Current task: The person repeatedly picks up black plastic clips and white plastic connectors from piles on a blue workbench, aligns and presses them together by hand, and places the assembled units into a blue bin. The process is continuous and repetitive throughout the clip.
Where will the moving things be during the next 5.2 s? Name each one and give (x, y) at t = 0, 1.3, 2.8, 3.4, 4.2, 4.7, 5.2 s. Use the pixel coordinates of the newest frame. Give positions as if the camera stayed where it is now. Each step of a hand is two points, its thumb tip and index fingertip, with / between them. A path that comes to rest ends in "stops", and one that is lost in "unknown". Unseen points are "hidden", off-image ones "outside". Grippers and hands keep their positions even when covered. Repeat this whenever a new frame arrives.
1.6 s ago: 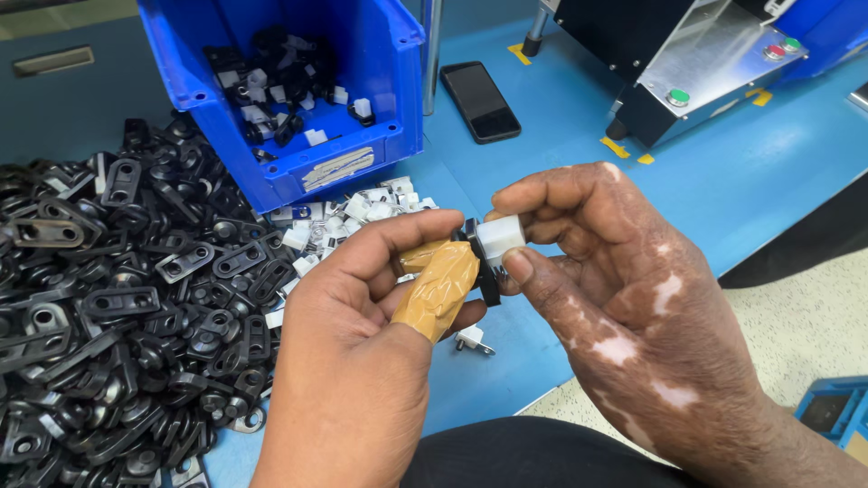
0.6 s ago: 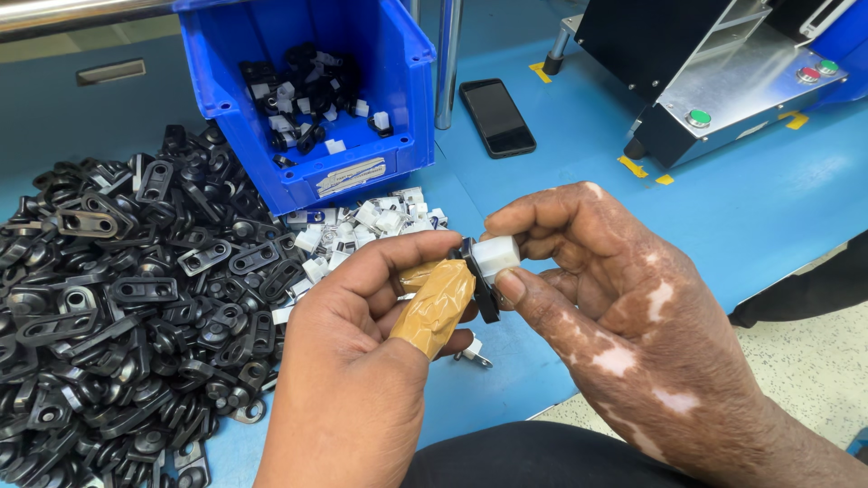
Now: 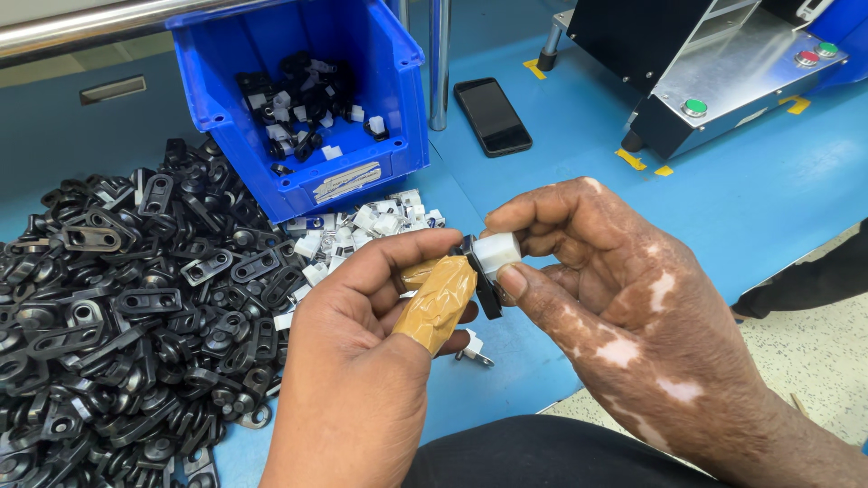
black plastic clip: (481, 279) (476, 300) (434, 317) (425, 272) (441, 278) (425, 268) (450, 247)
white plastic connector: (496, 252) (489, 270) (463, 304) (461, 283) (469, 238) (458, 243) (483, 228)
left hand: (457, 298)/(458, 248) (445, 308)/(454, 263) (407, 302)/(445, 298) (389, 281)/(439, 283) (396, 290)/(402, 227) (400, 265)/(406, 215) (411, 262)/(409, 228)
right hand: (507, 280)/(497, 235) (503, 304)/(492, 248) (471, 334)/(459, 291) (481, 300)/(470, 256) (475, 284)/(497, 210) (447, 290)/(493, 217) (457, 266)/(512, 190)

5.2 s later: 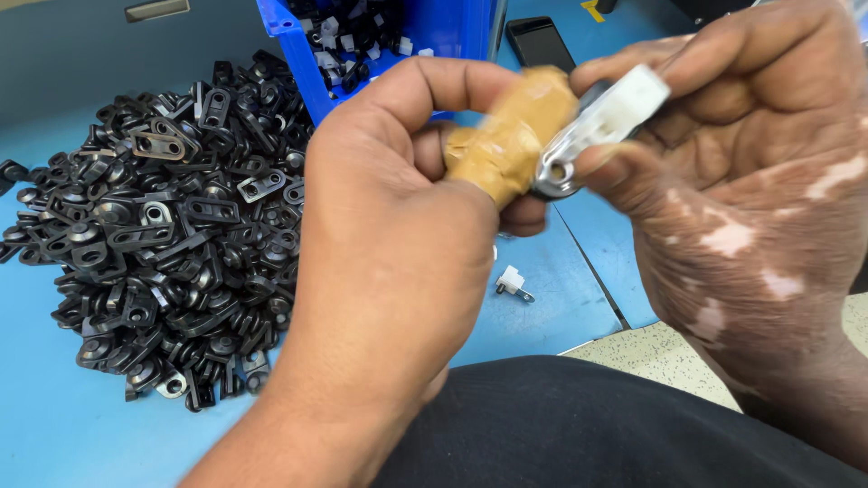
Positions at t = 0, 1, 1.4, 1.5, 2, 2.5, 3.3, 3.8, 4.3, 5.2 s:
black plastic clip: (570, 136) (524, 110) (522, 131) (524, 186) (566, 145) (482, 142) hidden hidden hidden hidden
white plastic connector: (617, 113) (593, 126) (555, 163) (548, 196) (586, 181) (505, 151) hidden hidden hidden hidden
black plastic clip: hidden hidden hidden hidden hidden hidden (382, 209) (460, 177) (503, 163) (494, 141)
white plastic connector: (511, 281) (511, 281) (511, 281) (511, 281) (511, 281) (511, 281) (537, 229) (501, 162) (510, 122) (540, 106)
left hand: (515, 155)/(513, 120) (457, 100)/(457, 66) (487, 133)/(489, 32) (531, 136)/(509, 55) (509, 175)/(527, 70) (375, 248)/(357, 239) (391, 217)/(394, 182) (420, 193)/(474, 189) (491, 174)/(487, 110) (429, 180)/(446, 102)
right hand: (587, 149)/(673, 57) (548, 133)/(578, 97) (536, 208)/(596, 124) (511, 240)/(577, 138) (534, 250)/(627, 131) (522, 189)/(544, 90) (530, 245)/(522, 212) (532, 185)/(524, 136) (523, 146)/(516, 106) (513, 136)/(586, 68)

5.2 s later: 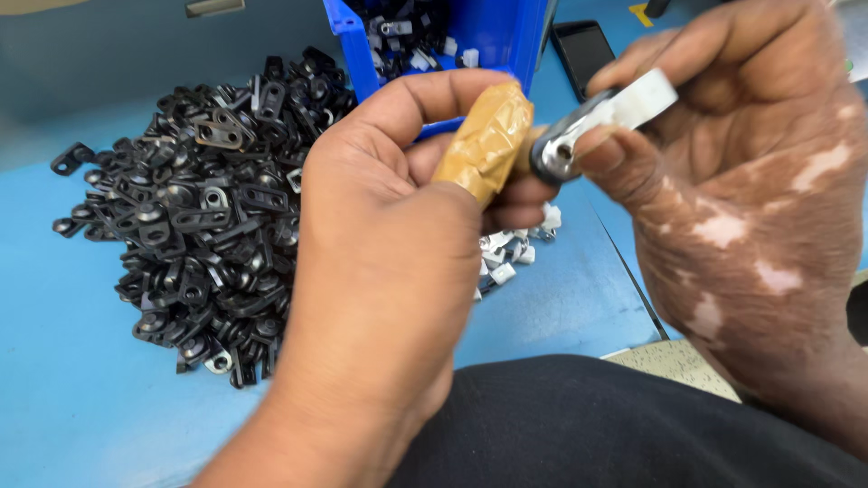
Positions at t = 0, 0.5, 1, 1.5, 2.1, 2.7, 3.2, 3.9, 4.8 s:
black plastic clip: (563, 140) (567, 136) (571, 132) (577, 127) (513, 163) hidden hidden hidden hidden
white plastic connector: (629, 107) (644, 127) (601, 96) (602, 142) (530, 166) hidden hidden hidden hidden
black plastic clip: hidden hidden hidden hidden hidden hidden (254, 135) (492, 163) (519, 186)
white plastic connector: hidden hidden hidden hidden hidden hidden (539, 247) (541, 171) (555, 153)
left hand: (495, 175)/(518, 100) (533, 149)/(543, 72) (495, 133)/(476, 53) (549, 64)/(548, 23) (358, 231)/(366, 202) (208, 154)/(205, 124) (207, 102)/(196, 98) (453, 180)/(492, 185) (502, 153)/(510, 90)
right hand: (583, 136)/(662, 71) (587, 139)/(617, 99) (566, 155)/(600, 85) (527, 206)/(638, 88) (534, 191)/(548, 143) (494, 303)/(477, 260) (540, 245)/(539, 245) (558, 187)/(558, 143) (552, 180)/(577, 115)

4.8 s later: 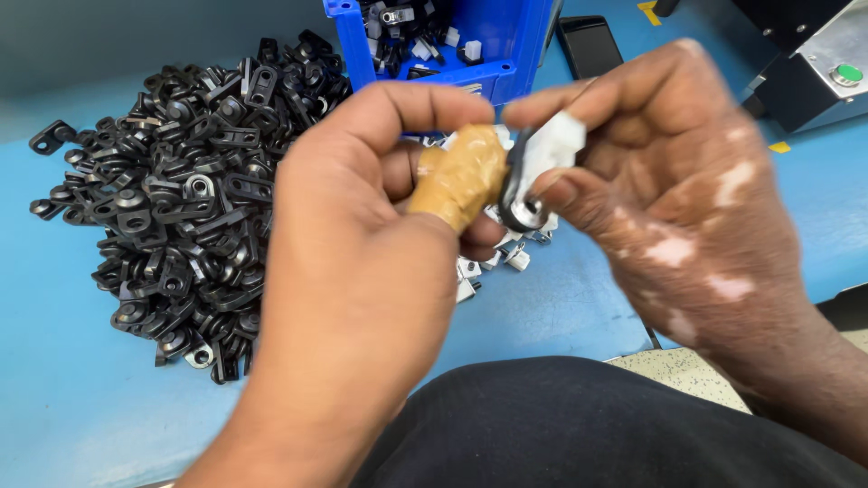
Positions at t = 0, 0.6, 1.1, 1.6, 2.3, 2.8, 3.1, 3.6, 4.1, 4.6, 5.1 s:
black plastic clip: (515, 183) (551, 114) (558, 127) (577, 117) (603, 104) hidden hidden hidden hidden hidden hidden
white plastic connector: (553, 149) (636, 87) (636, 103) (573, 150) (598, 160) (478, 31) hidden hidden hidden hidden hidden
black plastic clip: hidden hidden hidden hidden hidden hidden hidden (415, 245) (508, 243) (499, 170) (529, 139)
white plastic connector: (518, 259) (518, 259) (518, 259) (518, 259) (518, 259) (518, 259) (518, 259) (532, 230) (549, 174) hidden hidden
left hand: (499, 148)/(508, 82) (510, 103)/(504, 36) (503, 115)/(491, 56) (560, 85)/outside (518, 171)/(509, 113) (316, 174)/(324, 150) (298, 199)/(314, 185) (423, 247)/(434, 211) (475, 232)/(489, 203) (470, 190)/(511, 175) (491, 202)/(496, 108)
right hand: (549, 178)/(578, 110) (605, 118)/(642, 73) (569, 100)/(594, 68) (537, 199)/(613, 93) (542, 217)/(633, 112) (539, 104)/outside (512, 274)/(517, 241) (527, 243)/(532, 230) (563, 161)/(527, 155) (551, 208)/(552, 158) (561, 154)/(564, 100)

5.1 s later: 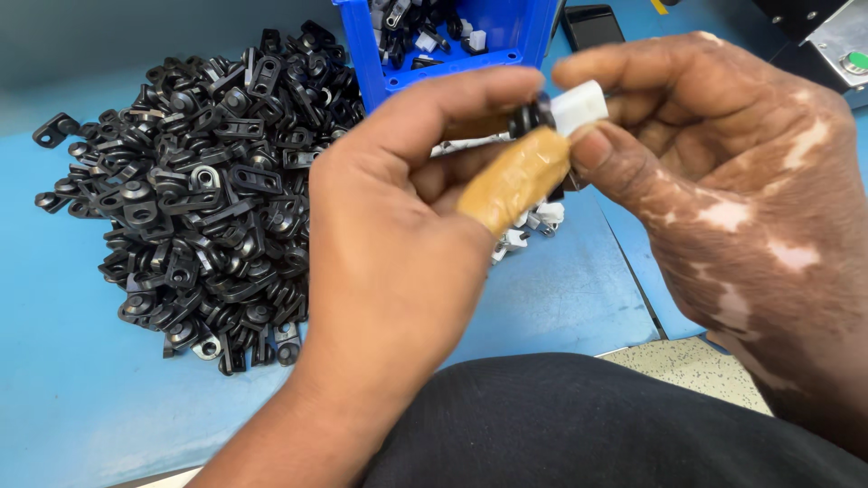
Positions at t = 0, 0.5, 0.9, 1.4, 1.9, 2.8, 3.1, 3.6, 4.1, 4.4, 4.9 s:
black plastic clip: (542, 129) (561, 143) (591, 111) (612, 88) (539, 133) (431, 201) (422, 218) (503, 80) hidden hidden hidden
white plastic connector: (578, 108) (609, 104) (664, 64) (712, 40) (633, 159) (417, 286) (428, 266) (524, 85) hidden hidden hidden
black plastic clip: hidden hidden hidden hidden hidden hidden hidden hidden hidden (163, 157) (529, 195)
white plastic connector: hidden hidden hidden hidden hidden hidden hidden hidden hidden (522, 225) (546, 126)
left hand: (502, 193)/(509, 97) (538, 128)/(539, 93) (510, 94)/(504, 33) (535, 131)/(527, 77) (521, 150)/(511, 76) (359, 301)/(373, 219) (384, 257)/(391, 182) (340, 242)/(328, 218) (143, 229)/(135, 206) (176, 180)/(158, 162) (462, 184)/(494, 156)
right hand: (576, 144)/(578, 89) (601, 157)/(654, 78) (633, 113)/(698, 53) (647, 96)/(677, 52) (552, 147)/(575, 133) (404, 311)/(463, 235) (391, 282)/(431, 212) (494, 311)/(483, 263) (498, 255)/(500, 221) (507, 247)/(502, 217) (558, 156)/(581, 90)

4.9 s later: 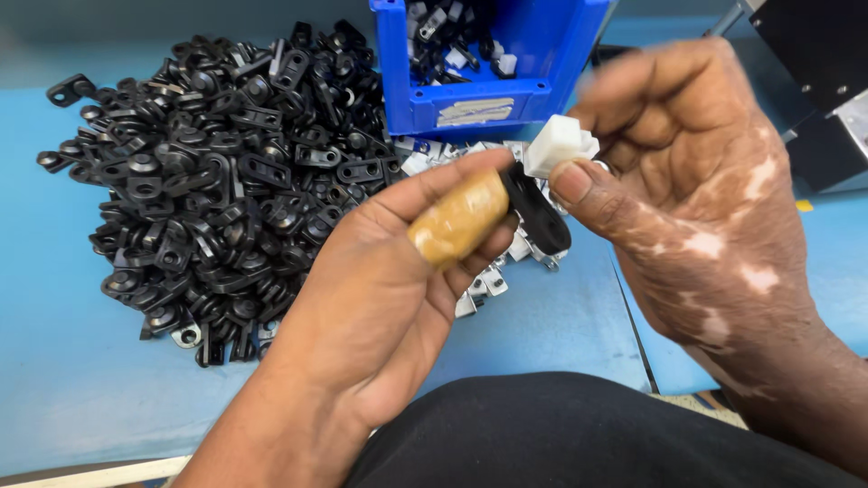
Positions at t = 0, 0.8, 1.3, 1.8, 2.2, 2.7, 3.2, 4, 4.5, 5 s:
black plastic clip: (536, 210) (530, 155) (552, 153) (547, 180) (558, 180) (577, 141) (541, 156) (542, 176) (542, 151) hidden
white plastic connector: (559, 145) (566, 129) (591, 124) (600, 146) (620, 144) (662, 124) (582, 151) (565, 199) (561, 152) hidden
left hand: (471, 193)/(506, 169) (543, 179)/(538, 117) (491, 180)/(505, 142) (534, 158)/(530, 119) (532, 180)/(534, 138) (513, 150)/(504, 104) (559, 66)/(549, 9) (489, 207)/(519, 123) (407, 281)/(390, 258) (343, 246)/(338, 212)
right hand: (568, 175)/(596, 115) (556, 152)/(549, 116) (557, 176)/(592, 88) (575, 180)/(618, 120) (585, 178)/(627, 134) (598, 143)/(621, 134) (576, 189)/(599, 115) (534, 245)/(601, 166) (563, 254)/(560, 207) (467, 301)/(476, 269)

